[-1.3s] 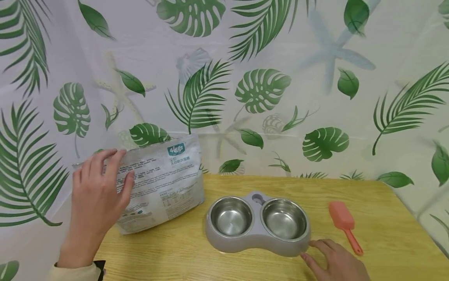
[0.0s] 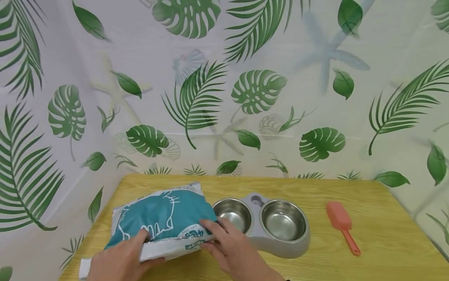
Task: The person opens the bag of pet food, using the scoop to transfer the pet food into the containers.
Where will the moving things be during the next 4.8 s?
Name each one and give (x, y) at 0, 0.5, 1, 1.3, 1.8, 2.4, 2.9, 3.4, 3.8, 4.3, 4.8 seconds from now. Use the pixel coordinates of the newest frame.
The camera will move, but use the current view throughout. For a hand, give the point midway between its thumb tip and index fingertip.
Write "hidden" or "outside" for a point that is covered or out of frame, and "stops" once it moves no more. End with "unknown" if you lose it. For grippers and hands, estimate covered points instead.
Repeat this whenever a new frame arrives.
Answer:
grey double pet bowl with steel inserts: (257, 225) (257, 225) (263, 221) (267, 221) (275, 213) stops
left hand: (169, 244) (177, 251) (188, 252) (189, 252) unknown
right hand: (210, 226) (214, 221) (234, 218) (245, 226) (228, 248) (218, 231) (222, 233) (220, 244) stops

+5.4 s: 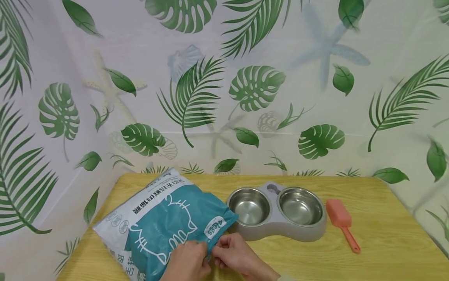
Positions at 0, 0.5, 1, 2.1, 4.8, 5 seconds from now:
coral plastic scoop: (341, 219) (341, 219) (341, 219) (341, 219) hidden (341, 201)
right hand: (220, 245) (222, 245) (224, 249) (230, 247) unknown

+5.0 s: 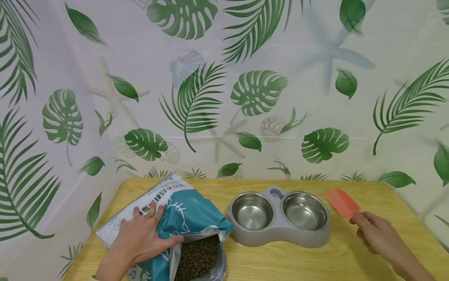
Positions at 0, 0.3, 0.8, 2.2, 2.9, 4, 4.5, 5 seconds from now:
coral plastic scoop: (346, 206) (283, 233) (227, 272) (210, 265) (243, 219) (266, 207) (231, 262) (222, 263)
right hand: (346, 214) (298, 237) (247, 272) (231, 264) (255, 222) (275, 213) (251, 256) unknown

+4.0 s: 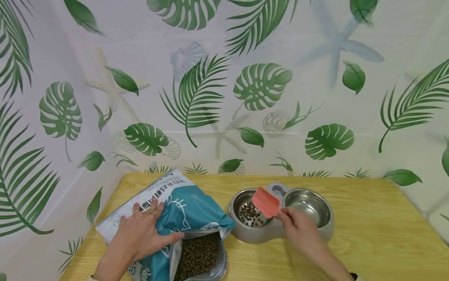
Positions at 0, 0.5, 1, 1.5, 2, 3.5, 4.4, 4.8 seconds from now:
coral plastic scoop: (268, 204) (232, 259) (223, 260) (215, 262) (217, 263) (239, 224) (266, 209) (265, 207)
right hand: (278, 210) (252, 253) unknown

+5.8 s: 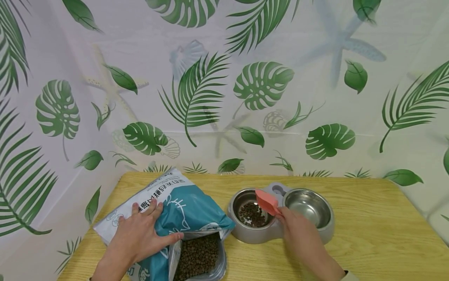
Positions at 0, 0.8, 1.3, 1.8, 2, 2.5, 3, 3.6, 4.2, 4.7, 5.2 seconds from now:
coral plastic scoop: (269, 204) (245, 241) (225, 262) (214, 265) (213, 265) (207, 262) (214, 262) (219, 245) (263, 208) (267, 202) (252, 215)
right hand: (279, 210) (268, 242) (249, 259) (235, 262) (232, 262) (227, 262) (236, 265) (243, 250) (273, 214) (278, 209) (268, 220)

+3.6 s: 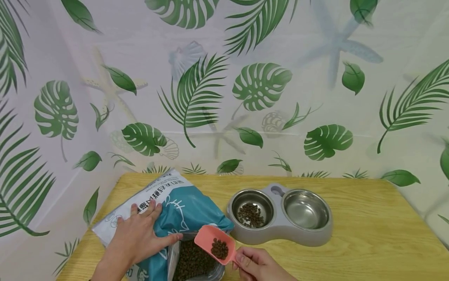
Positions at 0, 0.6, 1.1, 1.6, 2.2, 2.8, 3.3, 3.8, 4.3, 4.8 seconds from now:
coral plastic scoop: (217, 246) (261, 208) (266, 203) (251, 215) (225, 262) (214, 265) (212, 263) (211, 261) (222, 236) (261, 209)
right hand: (242, 251) (271, 215) (276, 210) (266, 221) (249, 260) (234, 260) unknown

